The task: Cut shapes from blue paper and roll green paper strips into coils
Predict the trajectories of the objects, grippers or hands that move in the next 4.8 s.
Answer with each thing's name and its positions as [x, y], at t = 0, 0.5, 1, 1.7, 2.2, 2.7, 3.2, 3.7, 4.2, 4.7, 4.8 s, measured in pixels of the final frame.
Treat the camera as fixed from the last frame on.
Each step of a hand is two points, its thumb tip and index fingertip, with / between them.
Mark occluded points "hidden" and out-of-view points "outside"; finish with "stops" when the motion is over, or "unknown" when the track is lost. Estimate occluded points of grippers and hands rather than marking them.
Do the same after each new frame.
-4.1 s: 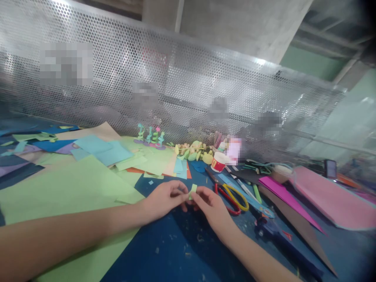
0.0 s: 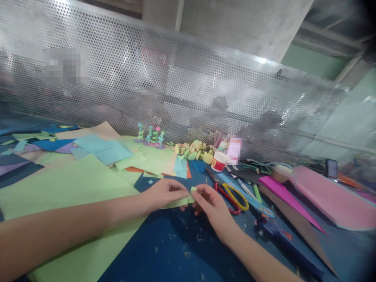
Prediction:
light green paper strip: [182, 201] [194, 194] [189, 198] [174, 202] [173, 205] [167, 217] [162, 227] [171, 236] [191, 231] [202, 231] [215, 229]
left hand: [191, 194]/[190, 201] [190, 198]/[189, 196] [192, 196]/[190, 198] [189, 192]/[188, 199] [192, 192]/[191, 199] [192, 193]/[190, 194] [192, 191]/[189, 193] [192, 191]/[190, 193] [192, 194]/[194, 193] [189, 195]/[190, 199] [191, 196]/[192, 199]

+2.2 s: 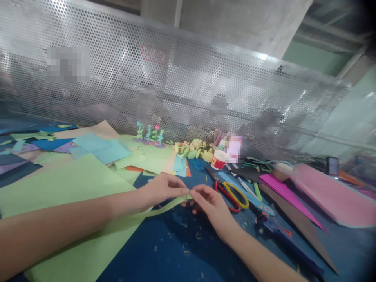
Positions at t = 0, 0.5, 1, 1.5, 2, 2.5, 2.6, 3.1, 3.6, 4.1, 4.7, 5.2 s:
light green paper strip: [172, 204] [165, 216] [160, 226] [170, 235] [190, 230] [201, 230] [215, 228] [207, 230] [210, 231] [220, 181] [192, 185] [190, 183]
left hand: [191, 191]/[190, 198] [191, 192]/[189, 192] [191, 190]/[189, 192] [191, 189]/[189, 192] [191, 193]/[193, 192] [188, 193]/[190, 198] [190, 195]/[191, 198] [187, 198]/[191, 200] [188, 197]/[189, 199] [186, 200]/[190, 199] [190, 199]/[191, 198] [187, 194]/[190, 194]

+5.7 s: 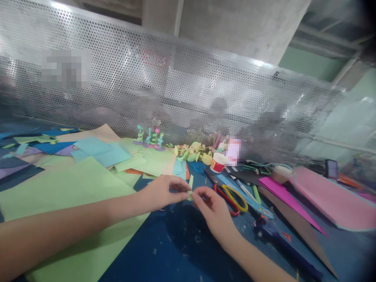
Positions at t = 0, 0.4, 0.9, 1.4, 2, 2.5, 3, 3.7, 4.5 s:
light green paper strip: [190, 188] [191, 196] [189, 197] [187, 201] [194, 203] [193, 203] [199, 207] [203, 176] [192, 179]
right hand: [193, 194]/[192, 197] [194, 190]/[193, 194] [194, 191]/[194, 191] [194, 193]/[196, 194] [189, 196]/[194, 195] [191, 196]/[196, 190] [191, 196]/[196, 197] [192, 192]/[196, 200] [197, 193]/[199, 193]

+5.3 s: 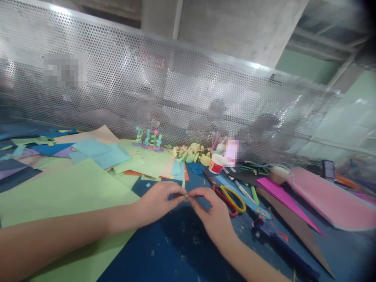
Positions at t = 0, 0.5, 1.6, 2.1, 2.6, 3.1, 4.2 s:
light green paper strip: [187, 196] [187, 190] [185, 197] [188, 180] [192, 178] [195, 179] [196, 184]
left hand: [184, 197]/[188, 199] [186, 197]/[189, 200] [188, 189]/[186, 192] [189, 193]/[186, 194] [188, 197]/[188, 196] [188, 194]/[188, 196] [189, 202]/[188, 202]

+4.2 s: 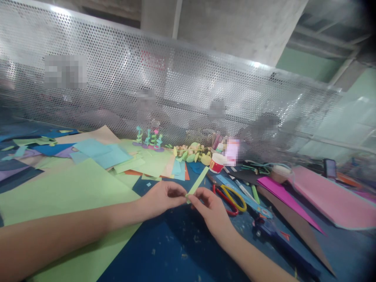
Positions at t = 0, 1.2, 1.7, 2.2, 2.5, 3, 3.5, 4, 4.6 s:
light green paper strip: [197, 183] [185, 194] [185, 199] [186, 199] [187, 199] [186, 200] [186, 200] [185, 199] [181, 205]
left hand: [189, 201]/[189, 201] [185, 201]/[187, 205] [183, 202]/[187, 208] [186, 199]/[183, 197] [186, 197]/[184, 199] [187, 194]/[185, 198] [186, 184]/[186, 197] [186, 190]/[183, 191] [188, 193]/[183, 194]
right hand: [189, 195]/[193, 201] [190, 198]/[187, 196] [188, 199]/[187, 202] [190, 196]/[189, 198] [189, 193]/[189, 197] [189, 195]/[189, 195] [190, 193]/[189, 194] stops

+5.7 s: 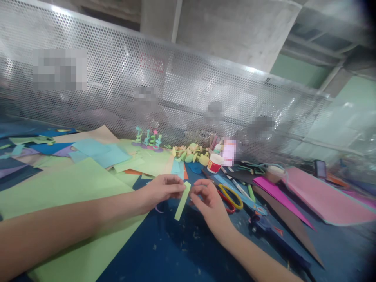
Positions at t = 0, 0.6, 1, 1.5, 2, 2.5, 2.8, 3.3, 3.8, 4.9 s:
light green paper strip: [183, 201] [185, 194] [181, 201] [186, 189] [188, 185] [186, 184] [184, 184] [185, 185] stops
right hand: [191, 194]/[195, 187] [189, 197]/[190, 193] [188, 198]/[192, 191] [188, 196]/[190, 197] [190, 193]/[194, 189] [187, 196]/[190, 193] [192, 189]/[190, 190] [191, 191]/[189, 191] [192, 190]/[190, 192] [190, 192]/[191, 195]

